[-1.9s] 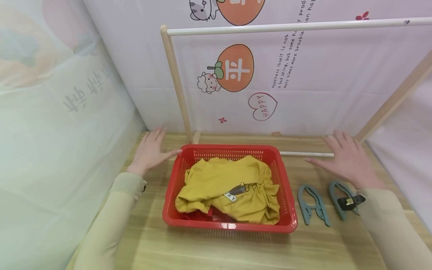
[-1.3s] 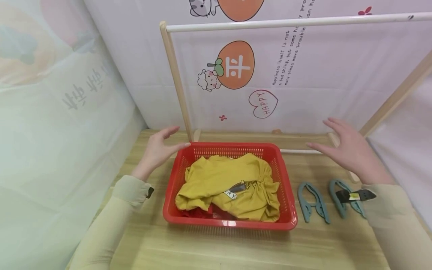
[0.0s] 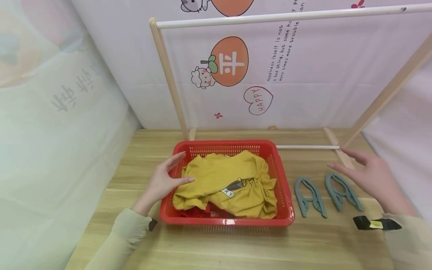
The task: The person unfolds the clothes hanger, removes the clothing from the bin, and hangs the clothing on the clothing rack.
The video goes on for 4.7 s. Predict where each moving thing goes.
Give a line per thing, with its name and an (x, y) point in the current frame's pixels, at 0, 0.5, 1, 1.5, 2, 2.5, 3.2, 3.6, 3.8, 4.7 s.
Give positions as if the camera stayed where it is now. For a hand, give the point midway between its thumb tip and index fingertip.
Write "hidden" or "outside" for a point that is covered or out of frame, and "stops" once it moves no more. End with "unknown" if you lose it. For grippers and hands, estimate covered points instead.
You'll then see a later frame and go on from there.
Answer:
teal folding clothes hanger: (342, 191) (342, 191) (342, 191) (340, 190) (338, 192) (330, 174) (315, 141) (293, 135) (274, 134) (237, 135)
left hand: (193, 166) (193, 166) (189, 176) (186, 189) (186, 190) unknown
right hand: (341, 155) (351, 179) (352, 190) (354, 192) (353, 197) unknown

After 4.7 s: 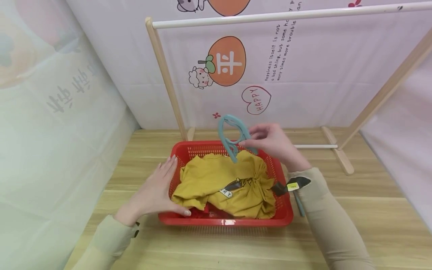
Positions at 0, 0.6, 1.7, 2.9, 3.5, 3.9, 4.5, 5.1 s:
teal folding clothes hanger: (235, 136) (234, 139) (232, 146) (237, 158) (236, 159) (237, 155) (237, 140) (240, 122)
left hand: (188, 184) (213, 137) (224, 141) (236, 151) (226, 148) (217, 143) (207, 138) (214, 143)
right hand: (247, 142) (246, 144) (247, 148) (249, 146) (256, 146) (265, 140) (277, 128) (285, 121)

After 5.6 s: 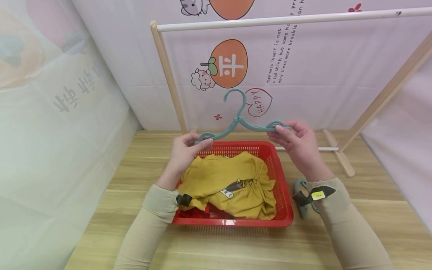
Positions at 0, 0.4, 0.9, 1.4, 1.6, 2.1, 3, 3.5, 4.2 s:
teal folding clothes hanger: (238, 119) (238, 122) (239, 131) (240, 135) (241, 135) (241, 135) (238, 134) (234, 132) (228, 123)
left hand: (214, 141) (212, 141) (211, 145) (211, 146) (211, 146) (211, 146) (210, 145) (206, 143) (202, 140)
right hand: (282, 127) (277, 133) (272, 145) (269, 150) (269, 150) (269, 150) (276, 144) (286, 140) (293, 129)

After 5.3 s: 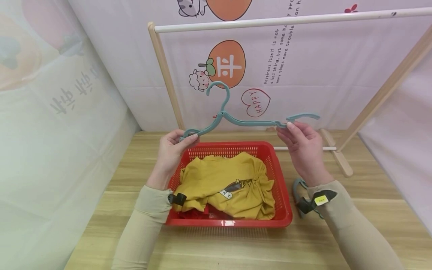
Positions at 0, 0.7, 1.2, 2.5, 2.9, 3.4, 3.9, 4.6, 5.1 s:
teal folding clothes hanger: (223, 114) (224, 113) (225, 117) (232, 126) (230, 130) (231, 130) (231, 132) (233, 132) (237, 130)
left hand: (198, 137) (198, 136) (198, 137) (205, 141) (209, 140) (210, 140) (210, 141) (207, 138) (202, 136)
right hand: (292, 124) (291, 126) (301, 126) (282, 142) (282, 144) (282, 144) (281, 145) (283, 145) (289, 142)

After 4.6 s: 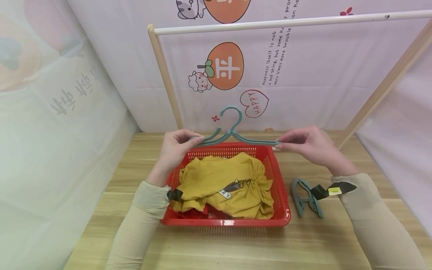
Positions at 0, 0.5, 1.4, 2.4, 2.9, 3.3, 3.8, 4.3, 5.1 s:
teal folding clothes hanger: (232, 133) (236, 130) (243, 122) (245, 128) (246, 128) (248, 123) (259, 108) (259, 112) (276, 130)
left hand: (206, 138) (201, 136) (193, 133) (186, 125) (186, 127) (184, 127) (185, 130) (186, 132) (199, 139)
right hand: (282, 145) (287, 142) (295, 138) (294, 144) (296, 144) (299, 142) (307, 133) (305, 134) (279, 132)

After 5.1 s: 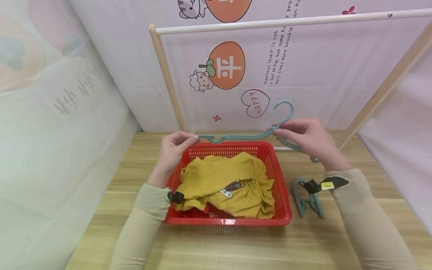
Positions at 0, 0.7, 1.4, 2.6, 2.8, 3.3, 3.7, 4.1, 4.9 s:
teal folding clothes hanger: (277, 129) (282, 129) (283, 130) (285, 134) (286, 135) (287, 135) (282, 134) (275, 133) (260, 135)
left hand: (200, 138) (206, 141) (204, 153) (202, 151) (203, 150) (205, 148) (208, 148) (214, 146) (225, 142)
right hand: (280, 131) (286, 130) (288, 131) (289, 135) (291, 135) (292, 136) (286, 135) (279, 133) (264, 136)

